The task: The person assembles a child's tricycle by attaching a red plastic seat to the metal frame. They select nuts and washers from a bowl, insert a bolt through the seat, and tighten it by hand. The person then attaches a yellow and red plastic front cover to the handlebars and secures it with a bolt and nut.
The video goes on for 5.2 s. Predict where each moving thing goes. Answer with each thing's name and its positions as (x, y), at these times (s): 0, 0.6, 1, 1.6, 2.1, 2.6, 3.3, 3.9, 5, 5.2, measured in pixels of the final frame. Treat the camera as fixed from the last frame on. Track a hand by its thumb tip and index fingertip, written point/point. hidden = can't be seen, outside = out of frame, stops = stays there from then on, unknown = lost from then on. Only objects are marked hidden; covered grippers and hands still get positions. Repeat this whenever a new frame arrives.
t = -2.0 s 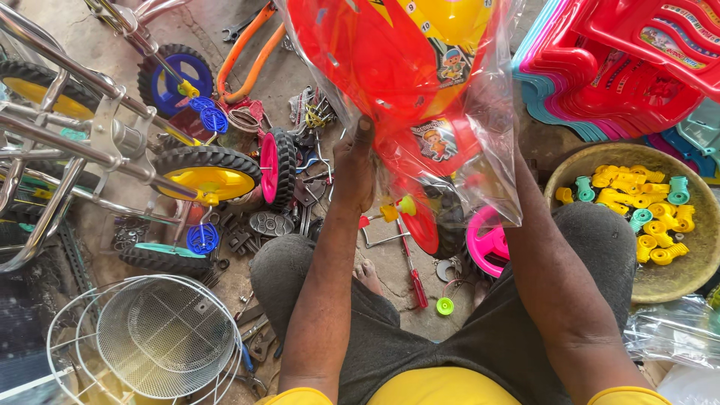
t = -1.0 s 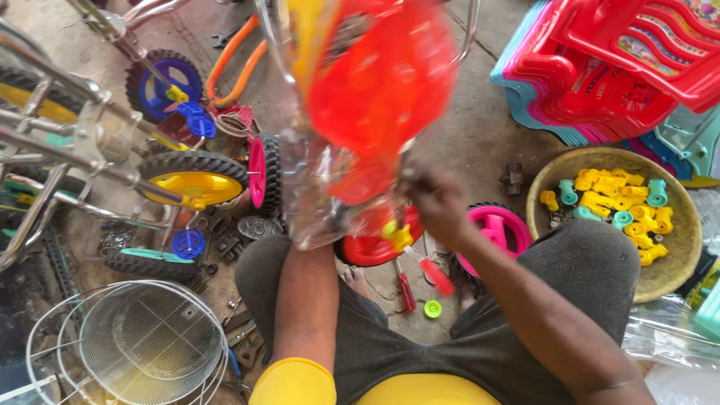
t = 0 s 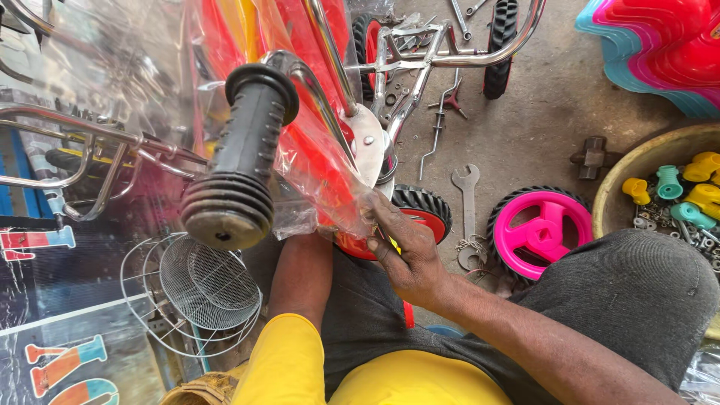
red and yellow plastic-wrapped tricycle: (343, 124) (348, 114) (348, 117) (342, 114) (361, 88) (372, 61) (473, 48) (520, 69) (520, 88) (524, 88)
left hand: (282, 124)/(314, 103) (291, 123)/(321, 102) (293, 120)/(322, 99) (294, 121)/(324, 99) (299, 117)/(331, 95) (299, 112)/(333, 88) (384, 110)/(401, 127) (486, 133)/(478, 138) (522, 159)/(510, 127) (522, 164)/(506, 129)
right hand: (373, 243)/(372, 198) (369, 240)/(372, 193) (368, 244)/(372, 194) (363, 242)/(370, 192) (395, 200)/(394, 179) (457, 116)/(452, 97) (565, 82)/(561, 78) (586, 99)/(563, 86) (597, 111)/(573, 102) (592, 107)/(567, 98)

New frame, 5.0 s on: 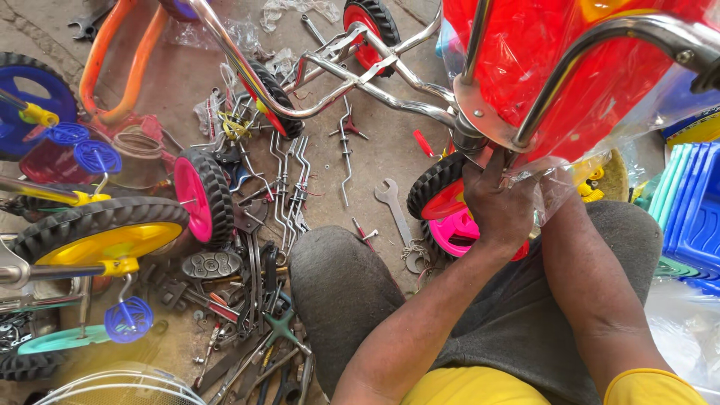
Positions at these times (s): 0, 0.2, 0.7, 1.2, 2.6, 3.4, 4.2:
red and yellow plastic-wrapped tricycle: (495, 96) (500, 96) (426, 99) (346, 108) (718, 87) outside outside
left hand: (546, 166)/(535, 140) (553, 172)/(528, 142) (449, 224)/(444, 208) (337, 211)/(337, 230) outside outside outside
right hand: (551, 105)/(524, 99) (546, 102)/(518, 96) (520, 97)/(491, 93) (419, 157)/(391, 157) outside outside outside

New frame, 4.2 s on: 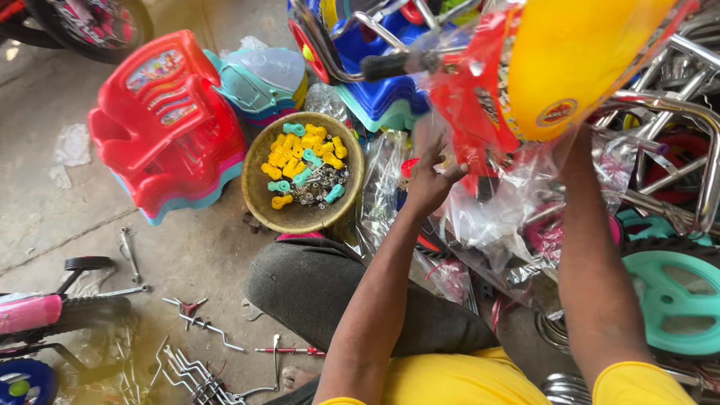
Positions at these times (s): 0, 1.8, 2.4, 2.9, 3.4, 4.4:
red and yellow plastic-wrapped tricycle: (506, 84) (365, 197) (365, 197) (365, 197) (365, 197) hidden
pink child's bicycle with training wheels: (39, 317) (39, 317) (117, 290) (98, 297) (106, 284) (128, 248)
left hand: (471, 164)/(443, 127) (73, 338)/(74, 331) (74, 315)/(75, 320) (53, 304)/(54, 314) unknown
right hand: (547, 99)/(556, 97) (120, 335)/(116, 325) (134, 345)/(133, 335) (151, 326)/(149, 318) (105, 335)/(96, 326) (99, 224)/(107, 206)

